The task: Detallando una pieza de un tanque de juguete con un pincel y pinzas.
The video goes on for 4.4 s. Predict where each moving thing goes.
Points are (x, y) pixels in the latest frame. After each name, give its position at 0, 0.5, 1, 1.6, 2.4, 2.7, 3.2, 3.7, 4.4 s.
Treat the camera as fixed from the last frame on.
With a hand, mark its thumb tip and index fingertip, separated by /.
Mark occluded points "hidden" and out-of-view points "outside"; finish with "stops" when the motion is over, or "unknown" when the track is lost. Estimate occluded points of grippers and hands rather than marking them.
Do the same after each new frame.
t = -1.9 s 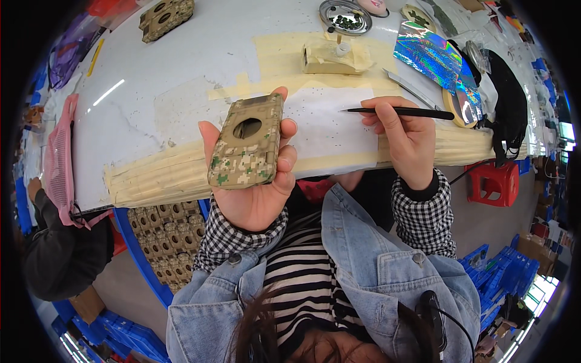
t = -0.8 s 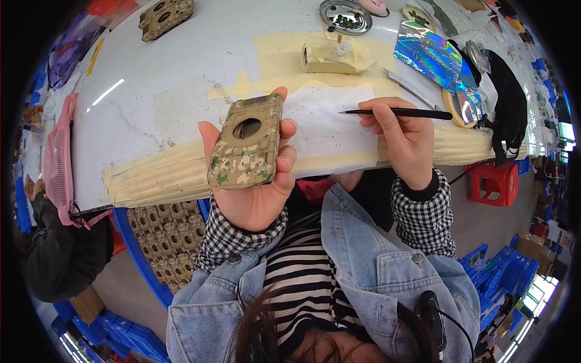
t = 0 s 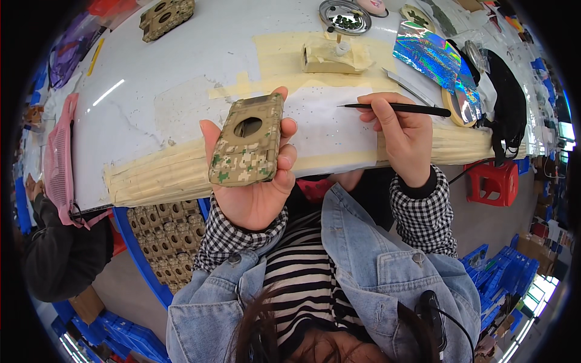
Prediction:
camouflage toy tank hull: (247, 140) (247, 140) (249, 140) (279, 140) (291, 148) stops
black tweezers: (397, 108) (400, 106) (402, 97) (434, 131) (406, 137) (407, 138) (407, 135) (406, 134) (410, 132)
left hand: (198, 124)/(282, 91) (201, 123)/(285, 93) (201, 123)/(286, 94) (241, 115)/(315, 100) (256, 117)/(331, 114) (256, 117)/(331, 114) (253, 115)/(329, 120) (256, 116)/(333, 113) (253, 115)/(331, 115)
right hand: (375, 103)/(363, 101) (381, 100)/(367, 100) (384, 90)/(369, 91) (426, 128)/(389, 113) (362, 153)/(344, 143) (361, 158)/(345, 144) (362, 155)/(343, 142) (361, 153)/(342, 140) (377, 148)/(348, 129)

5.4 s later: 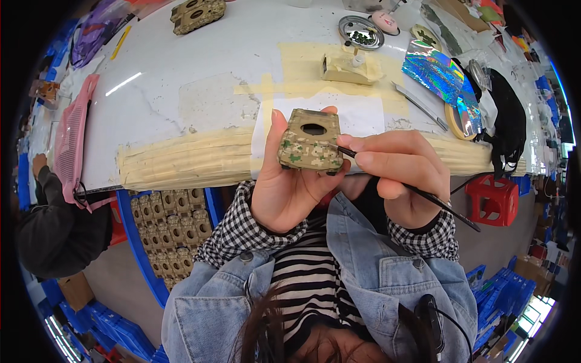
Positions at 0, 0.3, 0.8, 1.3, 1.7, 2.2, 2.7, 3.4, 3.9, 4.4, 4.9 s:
camouflage toy tank hull: (311, 140) (311, 140) (311, 141) (310, 140) (311, 140) (310, 142) (291, 170) (165, 192) hidden hidden hidden
black tweezers: (406, 185) (405, 186) (408, 187) (409, 182) (413, 178) (411, 180) (433, 167) hidden hidden (451, 331) (435, 289)
left hand: (268, 116)/(331, 109) (267, 116)/(331, 111) (267, 115)/(332, 110) (268, 116)/(333, 111) (268, 115)/(333, 110) (267, 116)/(332, 111) (231, 142)/(312, 113) (158, 189)/(156, 189) (170, 182)/(163, 190) (195, 201)/(186, 208) (172, 181)/(165, 188)
right hand: (364, 200)/(361, 161) (360, 200)/(359, 158) (363, 201)/(360, 160) (370, 198)/(364, 159) (372, 192)/(367, 158) (370, 194)/(365, 160) (472, 188)/(423, 150) outside (407, 361)/outside (419, 347)/(407, 356) (441, 326)/(399, 324)

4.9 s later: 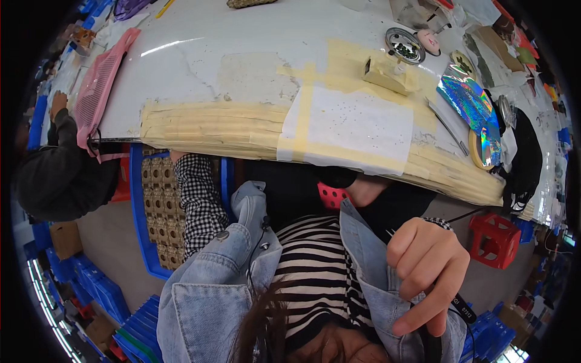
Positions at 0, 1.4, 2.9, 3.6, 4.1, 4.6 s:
camouflage toy tank hull: (251, 3) outside (350, 145) (361, 137) stops
black tweezers: (440, 294) (477, 226) (422, 82) (458, 139) (443, 139) (441, 138)
small needle glue applicator: (399, 62) (399, 62) (401, 52) (437, 118) (416, 122) (415, 120)
left hand: (190, 149)/(181, 155) (247, 12)/outside (314, 114)/(371, 118) (325, 112)/(361, 104) (330, 113)/(359, 103) (332, 110)/(360, 101)
right hand: (440, 334)/(401, 324) (505, 227)/(454, 214) (402, 65)/(411, 58) (432, 125)/(427, 110) (414, 127)/(409, 118) (414, 125)/(410, 116)

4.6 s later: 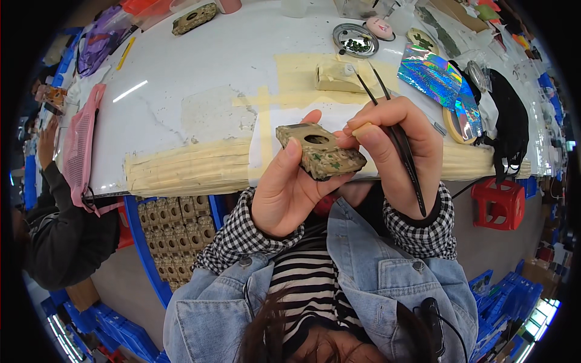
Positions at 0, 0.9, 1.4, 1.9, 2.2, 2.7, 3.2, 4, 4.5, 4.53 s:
camouflage toy tank hull: (320, 151) (231, 147) (239, 139) (243, 140) (242, 140) (245, 140) (291, 168) (299, 177) (302, 199) (302, 199)
black tweezers: (397, 138) (416, 101) (381, 133) (373, 138) (370, 139) (374, 138) (389, 164) (411, 140) (403, 107) (402, 108)
small needle glue applicator: (360, 131) (355, 69) stops
left hand: (286, 135)/(316, 115) (188, 163)/(247, 103) (193, 146)/(246, 101) (195, 146)/(250, 99) (196, 146)/(251, 99) (194, 142)/(251, 100) (257, 166)/(311, 114) (269, 187)/(316, 120) (274, 222)/(332, 141) (274, 222)/(330, 139)
right hand: (364, 134)/(358, 124) (405, 78)/(398, 53) (352, 137)/(347, 128) (342, 142)/(343, 135) (341, 143)/(342, 136) (343, 142)/(343, 134) (354, 156)/(356, 131) (385, 144)/(382, 124) (398, 99)/(377, 117) (397, 100)/(377, 118)

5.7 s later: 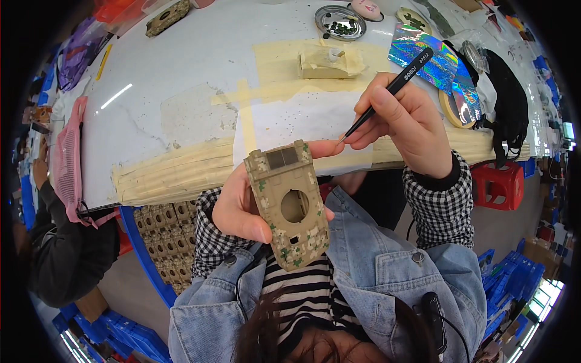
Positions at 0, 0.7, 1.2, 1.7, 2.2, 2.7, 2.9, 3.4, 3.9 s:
camouflage toy tank hull: (287, 205) (285, 200) (286, 199) (272, 181) (270, 182) (290, 139) (291, 140) hidden hidden
black tweezers: (388, 93) (384, 91) (385, 131) (382, 181) (363, 208) (408, 143) (403, 139) (400, 137) (399, 137)
left hand: (257, 235)/(315, 132) (256, 229)/(317, 140) (257, 226)/(316, 137) (229, 187)/(301, 117) (218, 183)/(303, 119) (246, 127)/(293, 105) (252, 128)/(290, 105) unknown

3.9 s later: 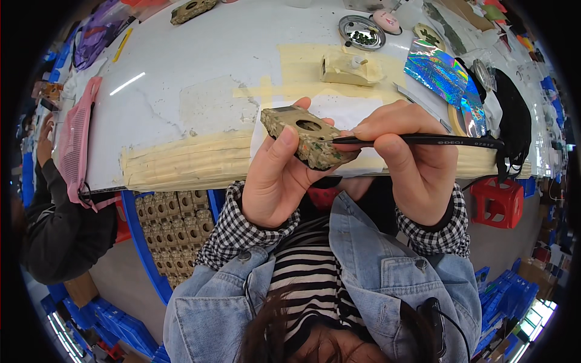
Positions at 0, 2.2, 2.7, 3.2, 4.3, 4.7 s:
black tweezers: (416, 140) (411, 136) (410, 136) (409, 137) (392, 87) (407, 131)
small needle glue applicator: (363, 62) (363, 62) (363, 62) (363, 62) (364, 58) (366, 116)
right hand: (374, 144)/(364, 134) (374, 139)/(362, 130) (374, 139)/(361, 130) (374, 139)/(361, 130) (369, 66)/(376, 58) (366, 117)/(365, 101)

